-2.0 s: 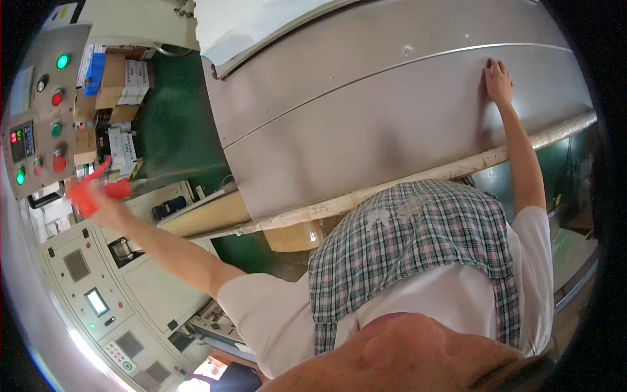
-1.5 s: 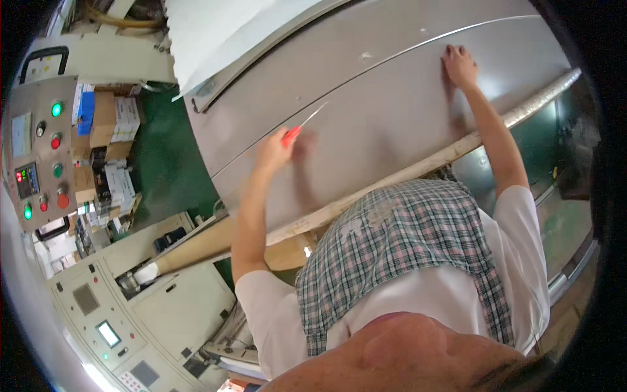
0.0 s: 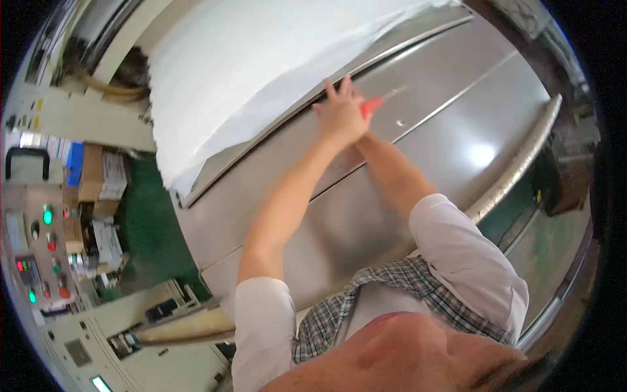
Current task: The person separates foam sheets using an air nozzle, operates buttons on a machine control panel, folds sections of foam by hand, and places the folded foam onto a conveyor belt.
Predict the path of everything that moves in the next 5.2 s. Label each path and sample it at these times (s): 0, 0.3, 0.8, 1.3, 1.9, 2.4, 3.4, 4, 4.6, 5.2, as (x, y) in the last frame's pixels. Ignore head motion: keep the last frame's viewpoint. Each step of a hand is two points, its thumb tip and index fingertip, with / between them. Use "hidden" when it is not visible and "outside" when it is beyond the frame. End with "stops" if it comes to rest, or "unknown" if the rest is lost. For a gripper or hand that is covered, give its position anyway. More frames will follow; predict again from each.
red air blow gun: (368, 107) (315, 162) (209, 165) (274, 117) (176, 204) (161, 159) (248, 111) (154, 206) (263, 228) (368, 217)
left hand: (368, 108)/(363, 92) (316, 166)/(311, 154) (219, 156)/(217, 156) (286, 111)/(282, 111) (175, 189)/(178, 194) (173, 158)/(168, 166) (262, 112)/(263, 116) (162, 195)/(163, 202) (271, 226)/(263, 213) (378, 221)/(372, 202)
right hand: (364, 100)/(353, 76) (327, 103)/(339, 77) unknown

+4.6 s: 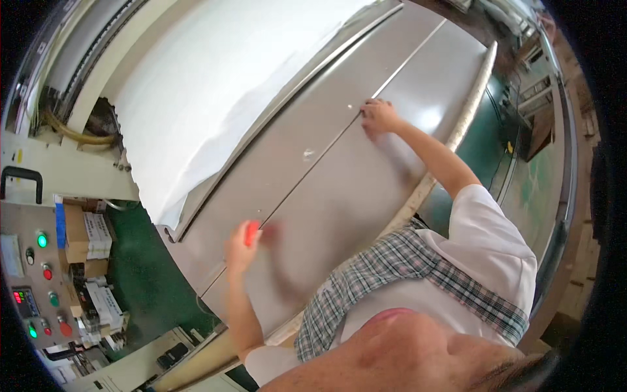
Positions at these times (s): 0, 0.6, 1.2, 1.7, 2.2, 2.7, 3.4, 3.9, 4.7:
red air blow gun: (251, 232) (342, 190) hidden (64, 342) (75, 360) (79, 357) stops
left hand: (258, 232)/(247, 223) (352, 191)/(341, 177) unknown
right hand: (367, 124)/(365, 110) (415, 101)/(416, 95) (405, 90)/(408, 88) (410, 92)/(412, 90) (416, 94)/(418, 90) (425, 97)/(427, 89) (440, 221)/(433, 220) (441, 228)/(433, 227) (437, 231)/(427, 231)

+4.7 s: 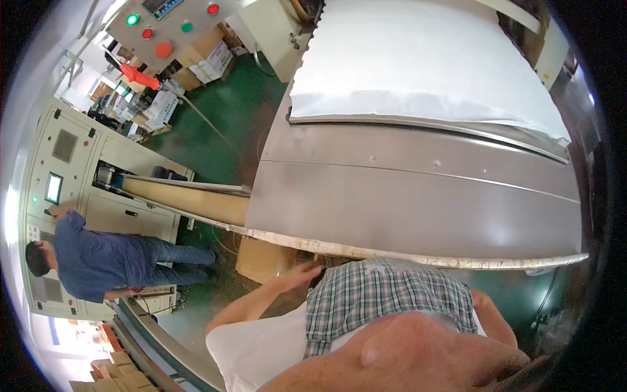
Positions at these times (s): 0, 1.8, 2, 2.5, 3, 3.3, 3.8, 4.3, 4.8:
long folded white foam stack: hidden hidden hidden hidden hidden hidden (402, 111) (407, 131) (402, 128)
left hand: (319, 270)/(322, 261) (275, 351)/(339, 353) (283, 345)/(345, 351) (260, 335)/(314, 357) (215, 170)/(223, 143) (281, 147)/(264, 144) (283, 108)/(282, 112) (282, 95)/(288, 97) (294, 97)/(292, 103)

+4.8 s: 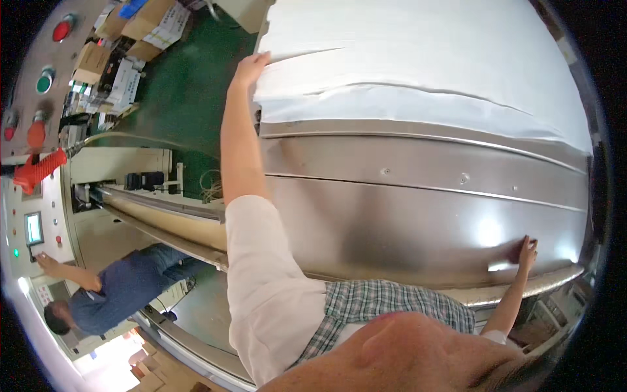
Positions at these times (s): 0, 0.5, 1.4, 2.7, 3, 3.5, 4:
long folded white foam stack: (411, 86) (422, 85) (466, 98) (479, 171) (431, 226) (435, 231) (439, 205)
left hand: (271, 55)/(269, 62) (354, 92)/(354, 52) (312, 100)/(306, 63) (261, 155)/(256, 123) (277, 235)/(276, 206) (275, 210)/(281, 194) (315, 189)/(295, 182)
right hand: (527, 237)/(536, 239) (442, 93)/(439, 85) (534, 128)/(526, 94) unknown

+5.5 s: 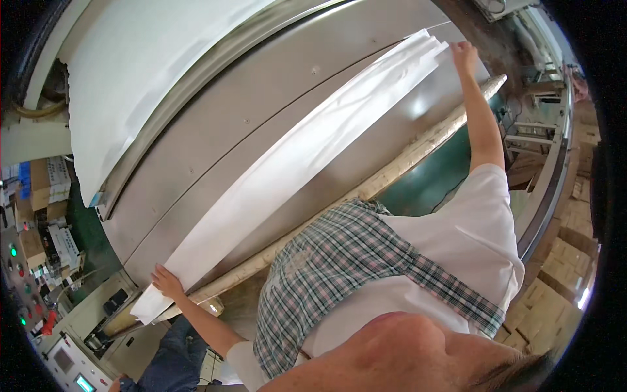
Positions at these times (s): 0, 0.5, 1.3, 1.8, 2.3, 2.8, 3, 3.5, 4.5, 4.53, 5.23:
long folded white foam stack: (289, 162) (293, 162) (243, 206) (221, 250) (188, 314) hidden hidden hidden hidden hidden hidden
left hand: (161, 266)/(155, 265) (162, 266)/(156, 266) (167, 267)/(161, 267) (182, 277)/(170, 273) (241, 248)/(230, 227) (304, 215)/(290, 192) (294, 208)/(271, 192) (261, 199)/(231, 191) (259, 192)/(230, 181) (265, 192)/(241, 178) (250, 214)/(234, 199)
right hand: (457, 48)/(459, 42) (421, 68)/(415, 61) (417, 34)/(411, 28) (332, 155)/(323, 144) (279, 256)/(272, 238) (385, 293)/(385, 292) (384, 310)/(382, 311) (394, 303)/(386, 304) (397, 309)/(389, 313) (398, 311)/(391, 315) (424, 167)/(425, 159)

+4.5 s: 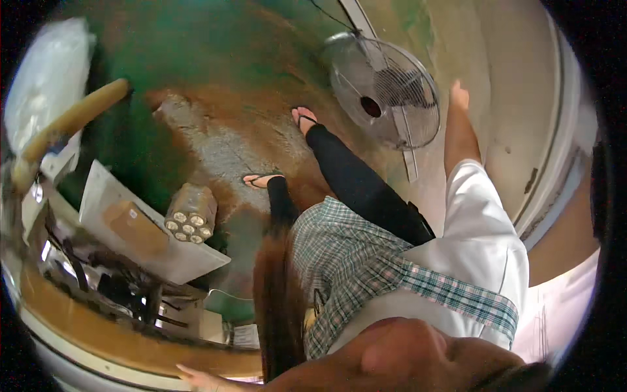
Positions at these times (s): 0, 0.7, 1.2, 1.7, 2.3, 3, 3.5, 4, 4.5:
long folded white foam stack: hidden (166, 353) (166, 353) (174, 339) (181, 339) (168, 326) (154, 317) (131, 300) (128, 313)
left hand: (175, 360)/(173, 363) (192, 362)/(185, 367) (240, 355)/(242, 354) (232, 356)/(228, 352) (230, 357)/(229, 353) (210, 347)/(202, 349) (221, 346)/(211, 348) (237, 348)/(228, 350) (237, 363)/(232, 368)
right hand: (454, 79)/(456, 91) (91, 339)/(88, 341) (74, 286)/(70, 272) (68, 282)/(58, 263) (68, 278)/(61, 267) (204, 358)/(200, 354) (120, 326)/(113, 323) (31, 262)/(35, 267) (25, 282)/(22, 290)

